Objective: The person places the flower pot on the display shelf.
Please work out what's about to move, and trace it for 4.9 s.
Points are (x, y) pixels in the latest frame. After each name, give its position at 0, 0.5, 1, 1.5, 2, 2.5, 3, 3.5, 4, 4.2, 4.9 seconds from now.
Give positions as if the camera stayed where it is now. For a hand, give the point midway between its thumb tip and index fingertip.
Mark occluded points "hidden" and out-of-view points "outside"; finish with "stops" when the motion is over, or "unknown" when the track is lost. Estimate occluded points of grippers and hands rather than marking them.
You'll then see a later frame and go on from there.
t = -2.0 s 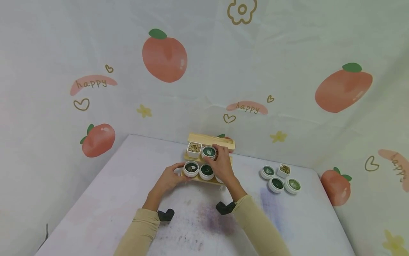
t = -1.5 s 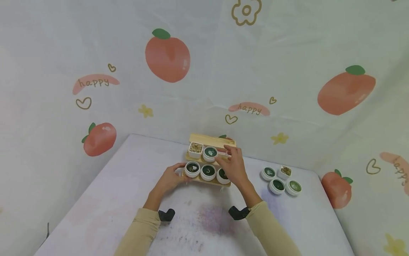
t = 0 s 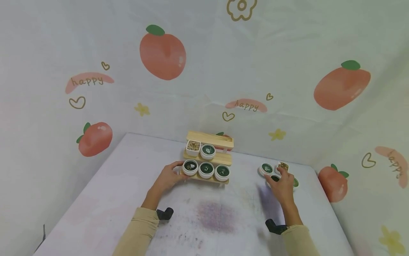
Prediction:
round white pot with dark green succulent: (274, 180) (274, 180) (275, 182) (274, 182) (272, 173) (259, 164) (242, 160) (230, 155) (227, 154) stops
right hand: (272, 173) (274, 180) (276, 183) (276, 182) (272, 173) (258, 164) (240, 161) (229, 156) (226, 155) (225, 155) (244, 155)

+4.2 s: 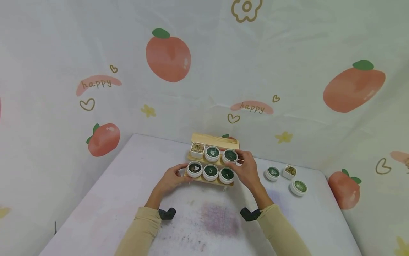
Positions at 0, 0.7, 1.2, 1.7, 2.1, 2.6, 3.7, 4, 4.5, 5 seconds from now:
round white pot with pale teal succulent: (273, 174) (273, 174) (273, 174) (273, 174) (273, 174) (272, 172) (256, 157) (247, 148) (232, 141) (212, 137)
right hand: (229, 158) (249, 158) (267, 164) (272, 169) (271, 171) (273, 172) (253, 155) (245, 147) (229, 140) (208, 136)

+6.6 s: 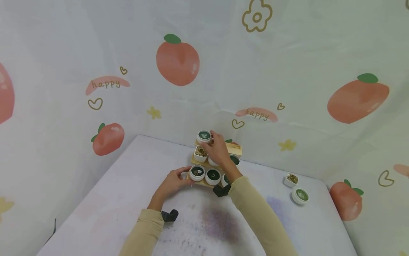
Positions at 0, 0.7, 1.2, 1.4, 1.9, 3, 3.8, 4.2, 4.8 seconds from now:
round white pot with light green succulent: (300, 196) (300, 196) (300, 196) (300, 196) (300, 196) (300, 196) (302, 197) (303, 193) (294, 175)
right hand: (204, 137) (223, 139) (248, 147) (257, 151) (280, 166) (300, 193) (303, 197) (304, 192) (292, 175)

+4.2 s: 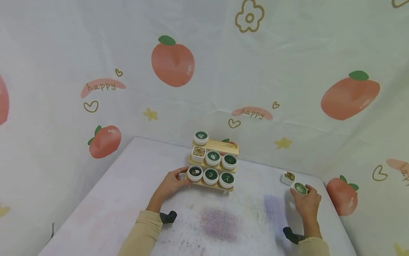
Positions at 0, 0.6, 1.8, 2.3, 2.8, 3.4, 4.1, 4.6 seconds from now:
round white pot with light green succulent: (299, 189) (290, 172) (250, 145) (233, 141) (221, 140) (217, 139) stops
right hand: (301, 189) (289, 172) (247, 144) (231, 140) (220, 139) (217, 139) (223, 141) (240, 147)

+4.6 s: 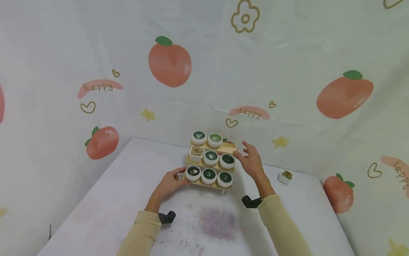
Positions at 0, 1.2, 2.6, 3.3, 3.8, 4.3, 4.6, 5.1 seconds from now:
square white pot with yellowish succulent: (286, 176) hidden (286, 175) (286, 176) (282, 170) (268, 161) (260, 153) (245, 144)
right hand: (237, 147) (276, 168) (286, 176) (286, 176) (283, 171) (268, 160) (260, 154) (244, 144)

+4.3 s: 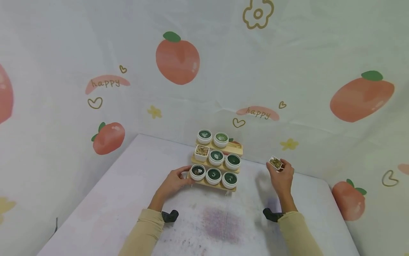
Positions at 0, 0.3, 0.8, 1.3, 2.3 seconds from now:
square white pot with yellowish succulent: (275, 164) (268, 156) (252, 147) (242, 142) (237, 142)
right hand: (275, 162) (267, 155) (251, 145) (241, 142) (236, 141)

